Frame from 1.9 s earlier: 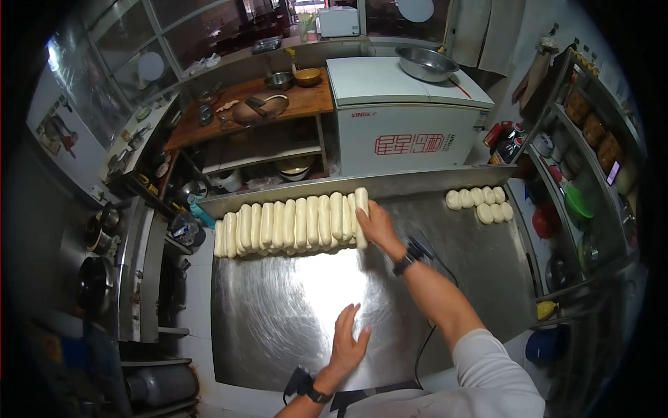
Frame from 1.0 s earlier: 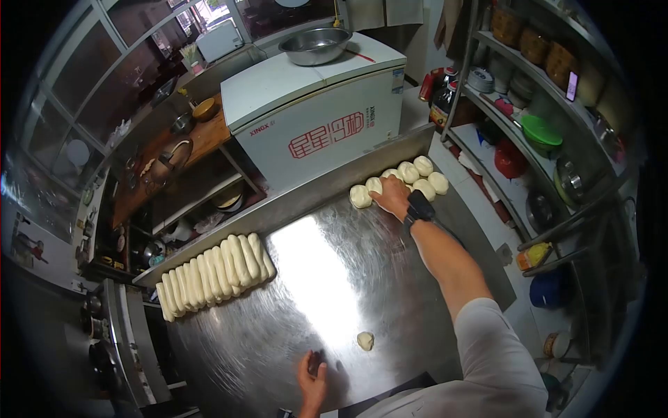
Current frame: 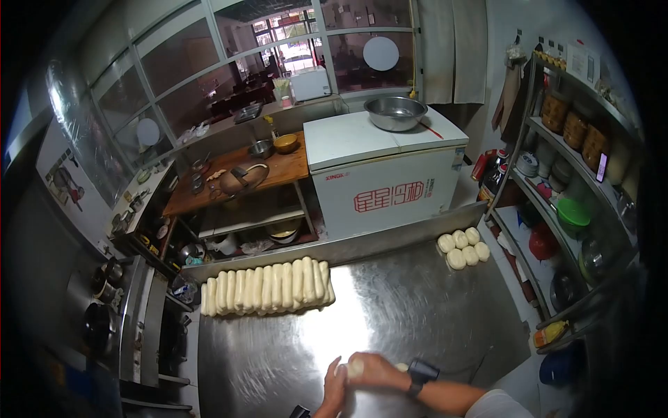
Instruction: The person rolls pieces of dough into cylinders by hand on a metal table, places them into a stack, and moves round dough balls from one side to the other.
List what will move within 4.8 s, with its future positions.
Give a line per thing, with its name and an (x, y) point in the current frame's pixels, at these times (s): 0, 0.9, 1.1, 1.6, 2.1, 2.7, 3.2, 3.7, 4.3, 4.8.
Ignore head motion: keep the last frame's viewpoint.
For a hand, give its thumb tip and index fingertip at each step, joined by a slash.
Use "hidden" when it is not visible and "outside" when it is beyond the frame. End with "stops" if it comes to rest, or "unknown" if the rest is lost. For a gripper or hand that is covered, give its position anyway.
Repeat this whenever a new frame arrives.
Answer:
dough piece: (343, 371) (273, 405) (270, 409) (273, 398) (259, 395) (258, 383) (268, 399) (322, 327) (334, 278) (333, 280)
dough piece: (356, 367) (361, 393) (366, 398) (360, 389) (364, 382) (361, 393) (350, 277) (341, 287) stops
left hand: (342, 369)/(344, 363) (291, 409)/(271, 386) outside/(275, 397) (307, 398)/(290, 375) (279, 386)/(266, 366) (265, 372)/(249, 356) (276, 403)/(268, 396) (327, 341)/(317, 325) (333, 404)/(326, 392) (339, 402)/(335, 388)
right hand: (345, 380)/(349, 365) (343, 406)/(353, 380) (349, 410)/(358, 386) (331, 394)/(338, 371) (338, 383)/(343, 362) (357, 402)/(350, 386) (343, 273)/(351, 269) (315, 336)/(317, 321) (329, 278)/(348, 260) (412, 288)/(423, 275)

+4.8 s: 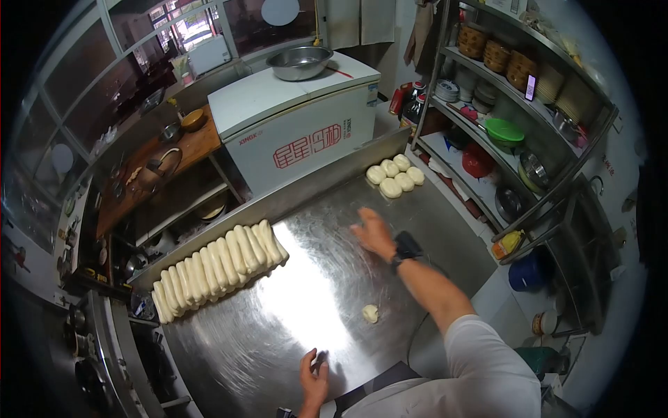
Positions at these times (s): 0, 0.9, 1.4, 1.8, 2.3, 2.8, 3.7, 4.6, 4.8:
dough piece: (390, 188) (388, 190) (318, 338) (277, 398) (273, 402) (272, 395) (270, 401) (258, 382) (246, 360)
dough piece: (404, 182) (400, 184) (336, 338) (347, 346) (357, 357) (352, 352) (354, 355) (277, 226) (262, 241)
left hand: (324, 364)/(314, 352) (367, 337)/(357, 330) (326, 340)/(314, 334) (288, 396)/(266, 386) (304, 410)/(278, 396) (310, 400)/(287, 381) (293, 407)/(269, 390) (263, 386)/(255, 385) (248, 363)/(248, 362)
right hand: (353, 226)/(360, 211) (388, 195)/(394, 183) (332, 353)/(325, 336) (341, 358)/(333, 342) (349, 383)/(342, 360) (339, 382)/(328, 363) (349, 378)/(339, 357) (265, 228)/(273, 225) (256, 247)/(265, 235)

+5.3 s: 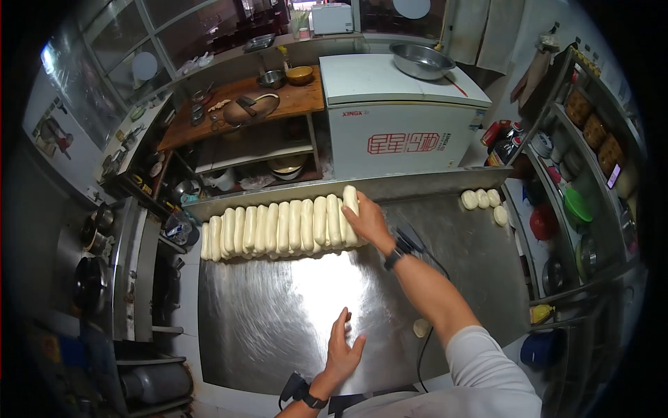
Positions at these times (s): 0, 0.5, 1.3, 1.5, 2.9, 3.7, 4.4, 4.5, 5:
dough piece: (470, 200) (470, 200) (469, 200) (465, 204) (281, 355) (279, 372) (268, 343) (267, 343) (279, 352)
dough piece: (482, 199) (482, 199) (477, 197) (470, 204) (387, 350) (386, 367) (380, 350) (380, 345) (367, 224)
left hand: (361, 335)/(343, 309) (359, 349)/(344, 327) (401, 347)/(385, 335) (405, 336)/(391, 327) (309, 357)/(289, 333) (306, 386)/(295, 361) (276, 331)/(257, 314) (275, 330)/(257, 314) (290, 355)/(280, 352)
right hand: (344, 208)/(354, 196) (461, 250)/(467, 247) (467, 202)/(475, 194) (463, 207)/(471, 200) (370, 353)/(378, 329) (365, 390)/(369, 365) (375, 359)/(374, 342) (377, 353)/(376, 339) (361, 216)/(370, 212)

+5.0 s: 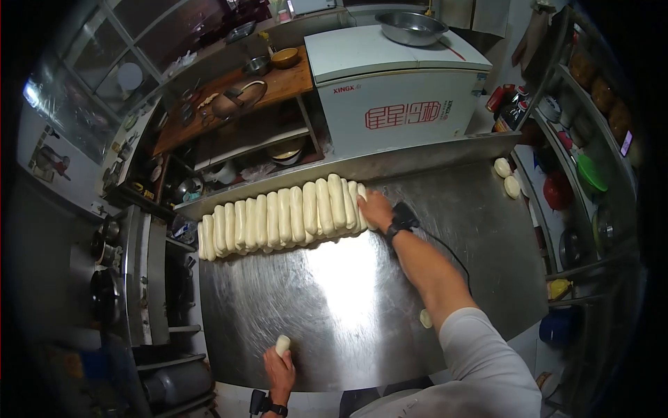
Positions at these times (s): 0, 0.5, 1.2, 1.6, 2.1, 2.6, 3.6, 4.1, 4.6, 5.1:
dough piece: (281, 348) (382, 241) (364, 204) stops
dough piece: (511, 187) (511, 187) (511, 187) (511, 186) (508, 174) (459, 239) (381, 330) (377, 321) stops
dough piece: (503, 167) (503, 167) (503, 167) (503, 167) (501, 167) (448, 235) (286, 349) (280, 332) (283, 327) (285, 321)
left hand: (291, 351)/(282, 348) (391, 286)/(373, 259) (358, 346)/(350, 328) (383, 348)/(368, 335) (403, 339)/(388, 330) (400, 322)/(387, 313) (306, 343)/(289, 322) (302, 323)/(281, 300) (306, 313)/(280, 291) (307, 306)/(288, 283)
right hand: (357, 198)/(367, 192) (377, 233)/(379, 219) (459, 238)/(465, 229) (507, 188)/(517, 181) (499, 168)/(507, 161) (452, 249)/(456, 227) (362, 336)/(369, 308) (355, 318)/(364, 290) (352, 315)/(362, 287) (350, 316)/(360, 290)

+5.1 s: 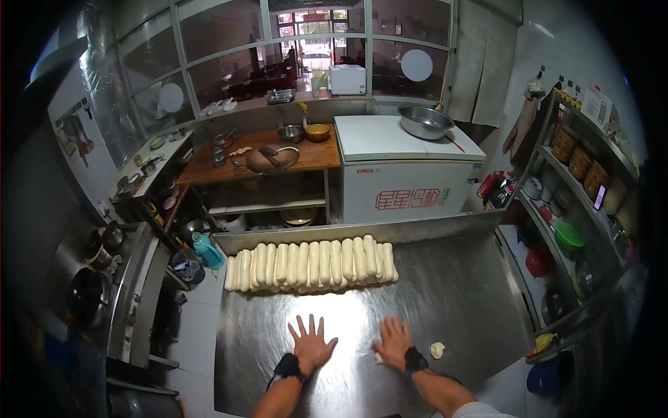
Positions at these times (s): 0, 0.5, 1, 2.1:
dough piece: (391, 355) (395, 358) (401, 360) (397, 251)
dough piece: (311, 353) (306, 353) (296, 357) (295, 366)
left hand: (336, 339)/(319, 320) (322, 347)/(306, 325) (306, 346)/(291, 326) (306, 361)/(287, 348)
right hand: (373, 349)/(383, 327) (377, 348)/(385, 327) (384, 357)/(392, 336) (388, 248)/(396, 247)

